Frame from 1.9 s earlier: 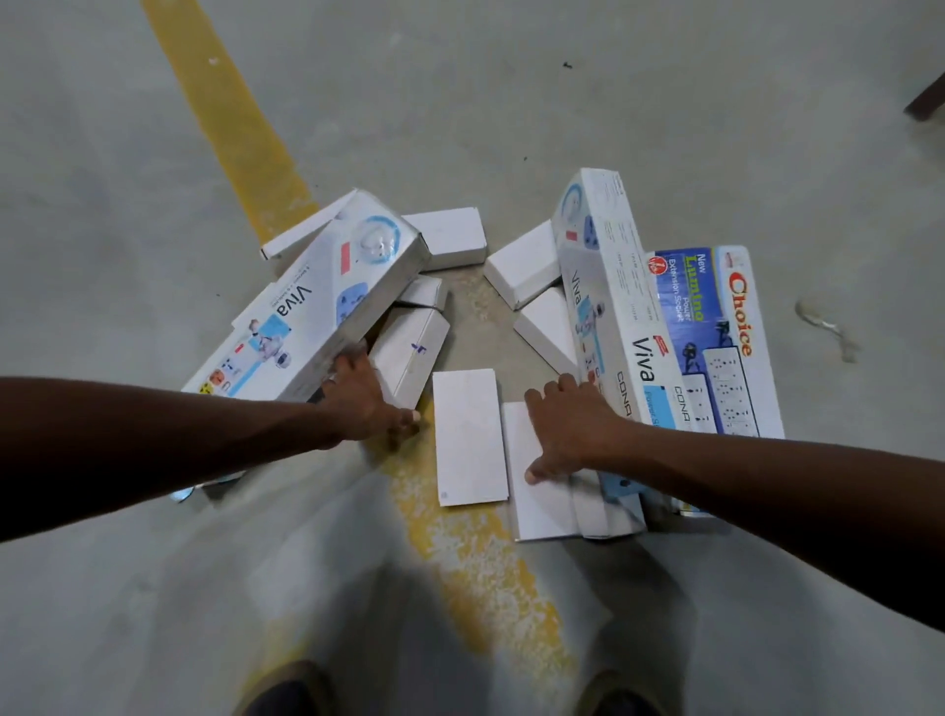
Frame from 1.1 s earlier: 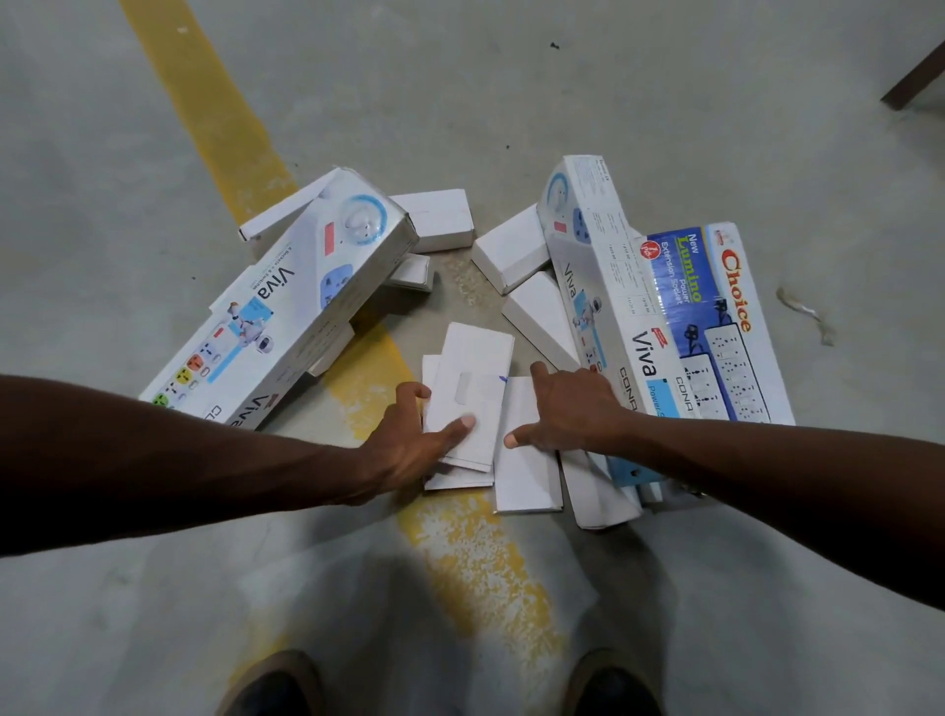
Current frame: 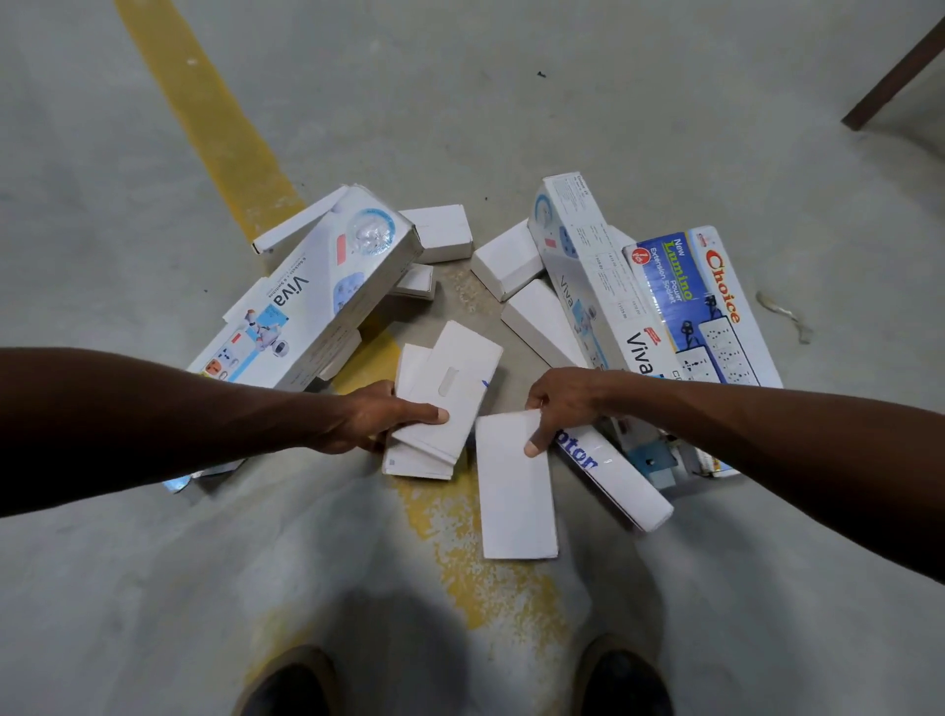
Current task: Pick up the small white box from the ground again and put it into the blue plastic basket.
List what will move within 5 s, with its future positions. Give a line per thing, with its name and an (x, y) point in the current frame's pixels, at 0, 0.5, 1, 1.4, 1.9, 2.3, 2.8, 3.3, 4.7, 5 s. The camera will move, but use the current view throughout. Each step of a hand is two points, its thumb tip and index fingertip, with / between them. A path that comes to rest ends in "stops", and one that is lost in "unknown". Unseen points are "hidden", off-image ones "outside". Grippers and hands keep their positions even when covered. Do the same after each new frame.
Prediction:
small white box: (415, 443) (403, 435) (415, 448) (424, 451) (462, 443) (422, 462) (364, 462) (346, 468) hidden hidden
small white box with blue mark: (450, 390) (442, 388) (437, 379) (417, 373) (444, 375) (405, 393) (360, 382) (337, 388) hidden hidden
small white box: (515, 484) (503, 458) (491, 385) (471, 384) (502, 361) (457, 382) (412, 390) (390, 393) hidden hidden
small white box: (415, 282) (415, 282) (415, 282) (415, 282) (415, 282) (415, 282) (415, 282) (434, 299) hidden hidden
left hand: (449, 415)/(432, 400) (440, 415)/(419, 397) (446, 412)/(423, 398) (454, 400)/(418, 383) (434, 343)/(471, 378) (447, 383)/(440, 378) (398, 389)/(383, 369) (381, 404)/(372, 383) unknown
right hand: (527, 449)/(538, 421) (524, 422)/(536, 409) (527, 344)/(519, 350) (482, 339)/(495, 334) (485, 315)/(514, 331) (466, 315)/(470, 337) (413, 311)/(428, 258) (434, 295)/(457, 295) unknown

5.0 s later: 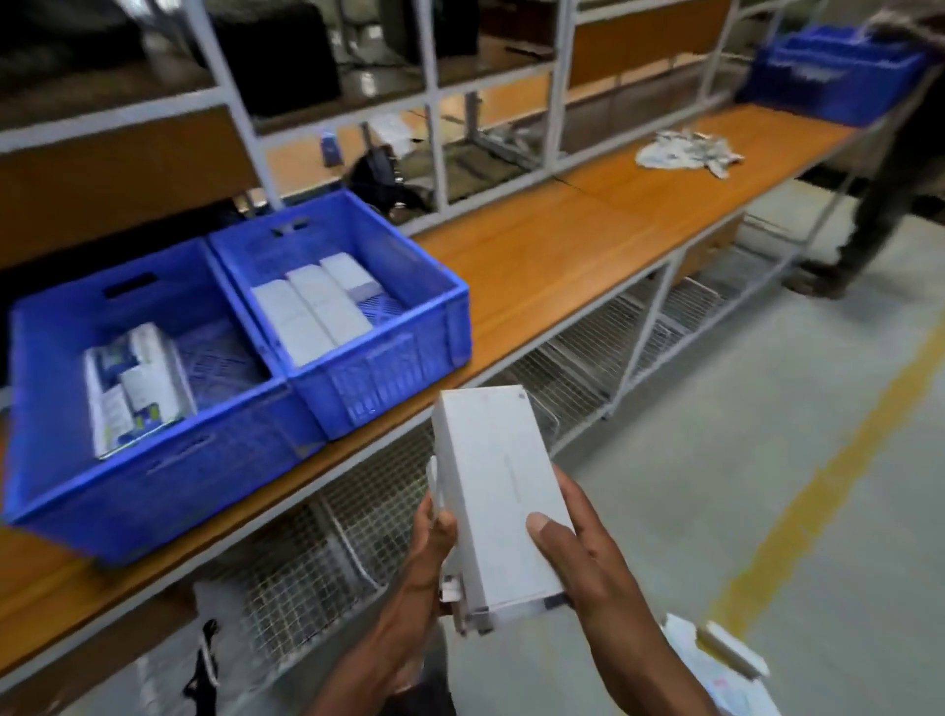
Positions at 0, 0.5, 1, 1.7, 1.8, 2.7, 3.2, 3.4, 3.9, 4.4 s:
small white box: (450, 583) (266, 331) (286, 244) (330, 294) (328, 292) (333, 316) (322, 284) (320, 287) (322, 223) (330, 216)
small white box with blue mark: (436, 487) (214, 243) (289, 214) (338, 279) (340, 279) (344, 315) (329, 311) stops
small white box: hidden (235, 257) (301, 209) (351, 284) (354, 287) (358, 327) (349, 310) stops
small white box: (502, 499) (293, 237) (337, 219) (378, 293) (387, 294) (385, 320) (386, 303) stops
left hand: (462, 509)/(455, 490) (245, 263)/(258, 264) (308, 212)/(291, 222) (363, 295)/(327, 291) (366, 308)/(330, 289) (344, 317)/(325, 306) (317, 267)/(304, 263) (314, 270)/(299, 263) (318, 246)/(309, 212) (326, 226)/(315, 235)
right hand: (532, 525)/(528, 460) (332, 257)/(320, 226) (354, 233)/(341, 238) (391, 300)/(378, 304) (386, 294)/(377, 298) (352, 301)/(352, 287) (351, 296)/(343, 259) (357, 300)/(342, 268) (364, 204)/(344, 246) (354, 224)/(342, 229)

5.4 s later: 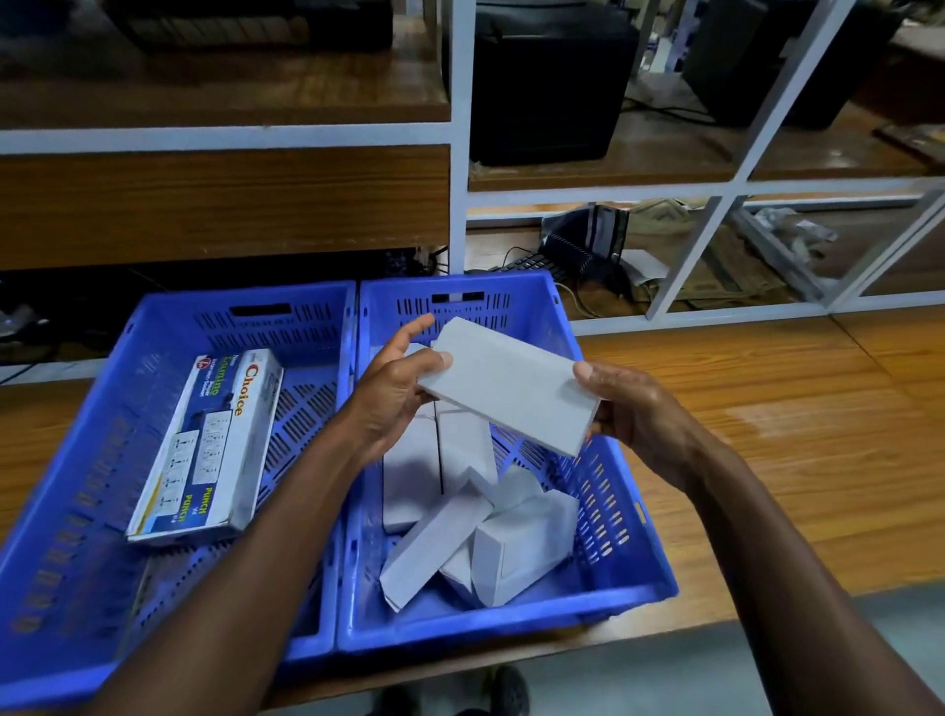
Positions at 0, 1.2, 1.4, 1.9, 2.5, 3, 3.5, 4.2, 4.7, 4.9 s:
small white box: (509, 385) (524, 411) (526, 427) (521, 428) (521, 429) (522, 438) (526, 468) (517, 460) stops
small white box with blue mark: (434, 543) (439, 556) (431, 563) (426, 560) (408, 552) (397, 562) (392, 581) stops
small white box: (462, 565) (467, 559) (462, 564) (462, 562) (463, 542) (446, 563) (447, 551) (449, 537) stops
small white box: (524, 546) (524, 546) (524, 546) (524, 546) (524, 546) (524, 546) (536, 569) (498, 588) stops
left hand: (446, 360)/(438, 319) (531, 507)/(520, 477) (519, 504)/(517, 473) (523, 509)/(512, 476) (470, 517)/(493, 475) (530, 536)/(484, 508) (511, 599)/(523, 533) (466, 463)/(478, 468) (488, 464)/(470, 466) (483, 469)/(468, 470)
right hand: (574, 368)/(551, 384) (529, 441)/(558, 408) (532, 460)/(563, 428) (498, 455)/(549, 435) (505, 456)/(553, 431) (510, 460)/(559, 432) (508, 485)/(546, 485) (503, 469)/(542, 447) (506, 466)/(538, 441) (507, 465)/(538, 436)

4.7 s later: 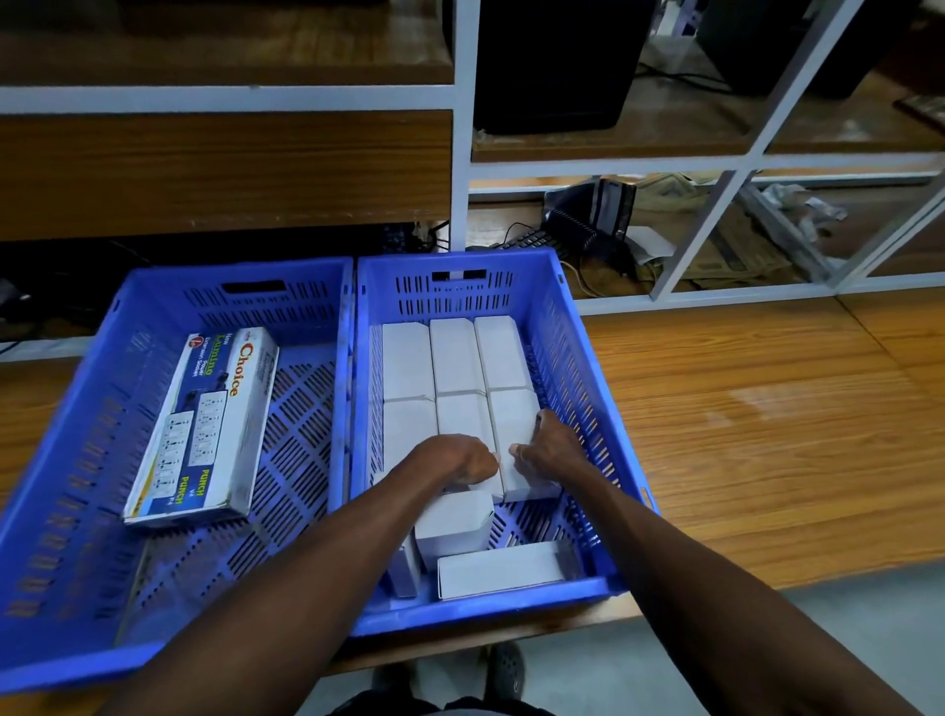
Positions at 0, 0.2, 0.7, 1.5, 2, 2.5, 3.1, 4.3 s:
small white box: (455, 520) (456, 521) (455, 520) (453, 528) (453, 532) (490, 448) (455, 421) (397, 362)
left hand: (491, 447)/(472, 448) (486, 452)/(470, 452) (474, 459)/(459, 453) (471, 419)/(469, 411) (402, 430)/(424, 425) (472, 483)/(450, 414) (457, 448)/(418, 418) (453, 485)/(452, 479)
right hand: (509, 448)/(540, 423) (509, 448)/(541, 419) (533, 462)/(548, 448) (528, 470)/(517, 423) (465, 554)/(457, 503) (529, 391)/(530, 367) (468, 446)/(495, 419) (415, 405)/(430, 372)

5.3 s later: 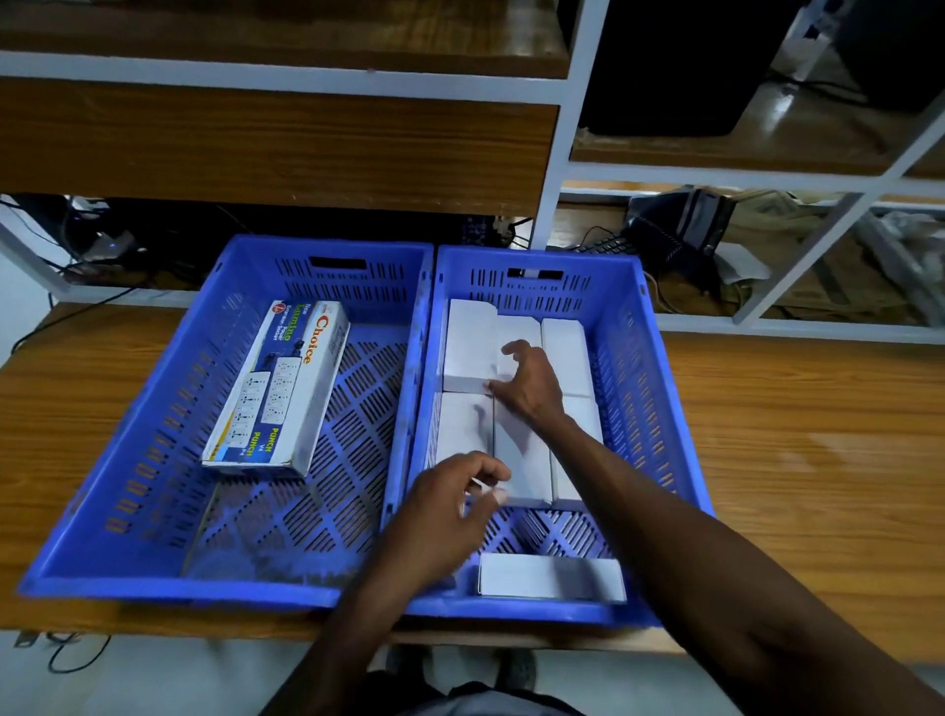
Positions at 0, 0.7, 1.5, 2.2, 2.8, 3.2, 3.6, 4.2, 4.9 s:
small white box with blue mark: hidden (479, 559) (615, 493) (580, 436) (534, 372) (528, 360) (527, 352) (525, 346) (555, 356)
left hand: (493, 491)/(509, 478) (469, 584)/(519, 480) (547, 349)/(532, 324) (549, 438)/(529, 425) (524, 460)/(507, 444) (520, 457)/(520, 453) (533, 453)/(538, 459) (541, 468)/(536, 478) (546, 563)/(502, 537)
right hand: (484, 384)/(503, 356) (524, 528)/(526, 492) (549, 471)/(568, 417) (559, 437)/(578, 441) (525, 365)/(551, 383) (546, 383)/(562, 375) (536, 381)/(552, 383) (537, 377)/(551, 379) (558, 474)/(592, 499)

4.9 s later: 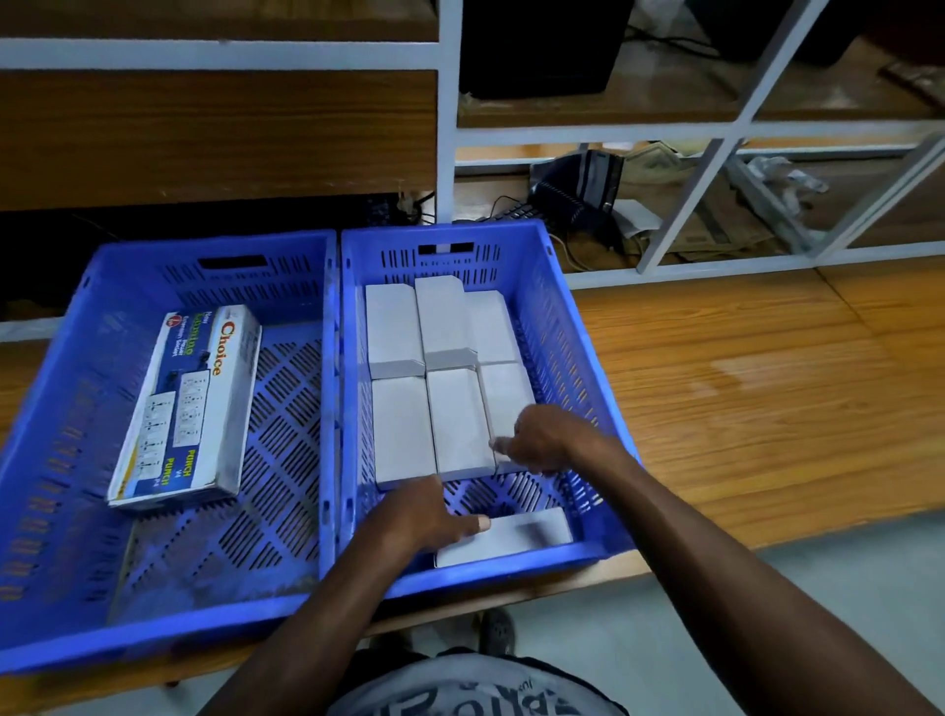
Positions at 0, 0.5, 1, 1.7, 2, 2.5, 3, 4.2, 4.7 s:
small white box: (505, 537) (509, 536) (495, 468) (493, 395) (502, 378) (477, 409) (518, 351) (495, 316) (495, 316)
left hand: (494, 525)/(450, 511) (495, 532)/(450, 512) (449, 464)/(425, 415) (392, 362)/(422, 349) (444, 370)/(429, 348) (429, 368)/(415, 353) (439, 387)/(439, 384) (464, 372)/(464, 391) (440, 390)/(450, 382)
right hand: (494, 439)/(530, 457) (509, 501)/(534, 509) (522, 413)/(556, 453) (536, 379)/(521, 410) (539, 399)/(511, 426) (537, 383)/(499, 421) (514, 358)/(541, 366) (509, 354)/(507, 351) (513, 362)/(506, 353)

